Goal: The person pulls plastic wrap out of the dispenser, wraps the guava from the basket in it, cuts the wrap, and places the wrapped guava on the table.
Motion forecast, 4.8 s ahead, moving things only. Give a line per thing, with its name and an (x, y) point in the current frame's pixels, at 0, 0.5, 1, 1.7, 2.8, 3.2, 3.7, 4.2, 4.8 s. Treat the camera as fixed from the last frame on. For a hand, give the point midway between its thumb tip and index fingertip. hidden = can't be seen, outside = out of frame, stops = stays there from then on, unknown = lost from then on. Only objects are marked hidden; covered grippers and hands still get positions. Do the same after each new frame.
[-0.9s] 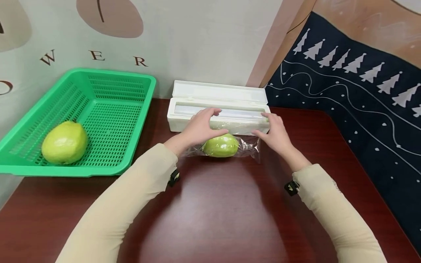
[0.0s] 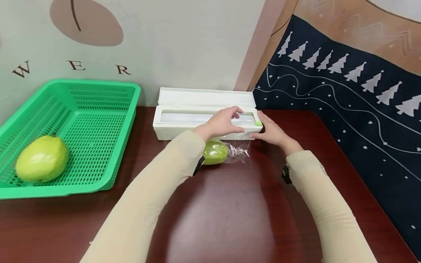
green slide cutter of the wrap dispenser: (258, 123) (258, 123) (259, 124) (258, 124) (235, 125) (220, 125) (215, 125) (203, 124) (183, 124)
left hand: (238, 121) (247, 121) (254, 123) (250, 124) (229, 124) (214, 124) (208, 125) (196, 124) (176, 124)

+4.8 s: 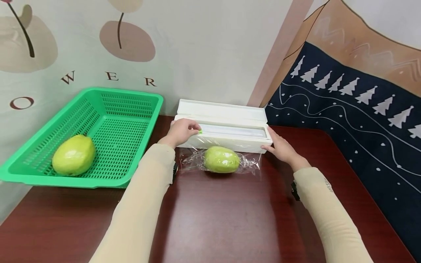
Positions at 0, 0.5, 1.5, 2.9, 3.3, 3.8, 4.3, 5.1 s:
green slide cutter of the wrap dispenser: (200, 131) (199, 131) (187, 130) (182, 129) (182, 130) hidden hidden (183, 129)
left hand: (193, 131) (191, 131) (179, 129) (175, 129) (176, 129) (186, 133) (185, 133) (186, 150)
right hand: (259, 136) (259, 135) (262, 135) (262, 135) (264, 138) (264, 140) (266, 143) (265, 164)

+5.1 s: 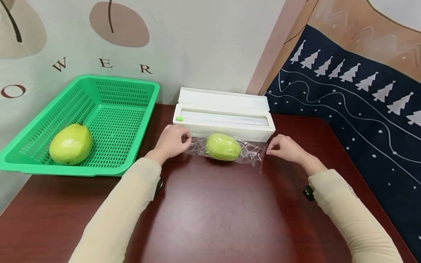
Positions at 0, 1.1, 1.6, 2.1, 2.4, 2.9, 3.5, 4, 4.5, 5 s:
green guava: (223, 147) (225, 147) (224, 148) (224, 151) (223, 153) (222, 155) (224, 156) (225, 158) (227, 162) (228, 161)
clear plastic wrap sheet: (224, 148) (226, 147) (226, 148) (225, 151) (225, 153) (222, 156) (223, 157) (223, 159) (225, 163) (225, 163)
left hand: (183, 140) (217, 143) (217, 145) (216, 147) (218, 148) (216, 150) (221, 148) (222, 150) (225, 153) (222, 150)
right hand: (262, 153) (227, 146) (225, 150) (225, 150) (226, 151) (227, 149) (246, 138) (246, 146) (234, 145) (230, 147)

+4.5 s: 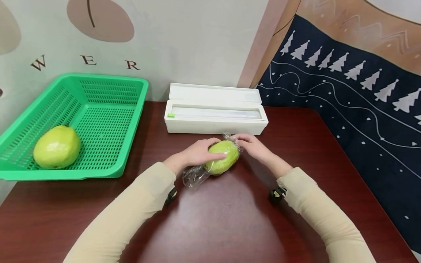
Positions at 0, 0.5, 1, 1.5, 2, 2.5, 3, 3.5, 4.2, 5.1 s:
green guava: (222, 157) (222, 157) (222, 156) (221, 156) (222, 154) (222, 154) (221, 153) (222, 153) (220, 151) (216, 150)
clear plastic wrap sheet: (219, 159) (220, 158) (220, 158) (219, 157) (220, 155) (221, 154) (221, 153) (222, 153) (220, 151) (216, 150)
left hand: (219, 149) (216, 146) (215, 145) (211, 154) (190, 167) (195, 147) (203, 146) (213, 145) (212, 148) (206, 143)
right hand: (227, 140) (223, 142) (220, 154) (221, 154) (223, 151) (222, 151) (220, 151) (218, 151) (225, 146) (223, 146)

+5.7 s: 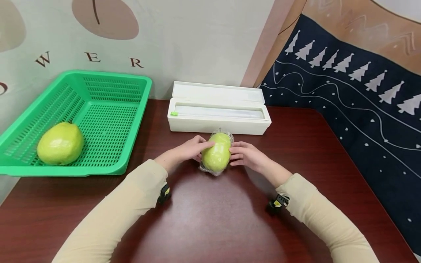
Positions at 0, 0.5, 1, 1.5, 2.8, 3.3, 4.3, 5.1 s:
green guava: (216, 153) (214, 153) (232, 142) (279, 119) (290, 125) (291, 128) stops
clear plastic wrap sheet: (216, 153) (214, 153) (232, 142) (279, 119) (290, 125) (291, 128) stops
left hand: (204, 145) (203, 146) (218, 135) (257, 116) (274, 131) (258, 131) (173, 112) (173, 108)
right hand: (223, 148) (219, 151) (237, 137) (281, 117) (289, 122) (289, 123) (257, 117) (256, 111)

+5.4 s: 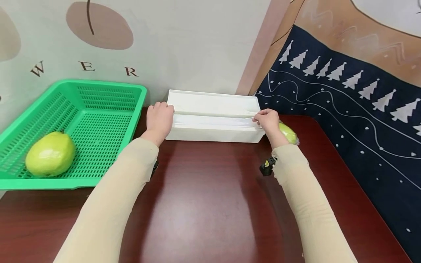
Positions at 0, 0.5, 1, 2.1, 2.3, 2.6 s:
clear plastic wrap sheet: (214, 121) (214, 120) (215, 117) (217, 105) (219, 102) hidden
left hand: (164, 114) (167, 109) (165, 104) (162, 86) (159, 82) unknown
right hand: (251, 116) (250, 114) (250, 111) (268, 95) (271, 91) unknown

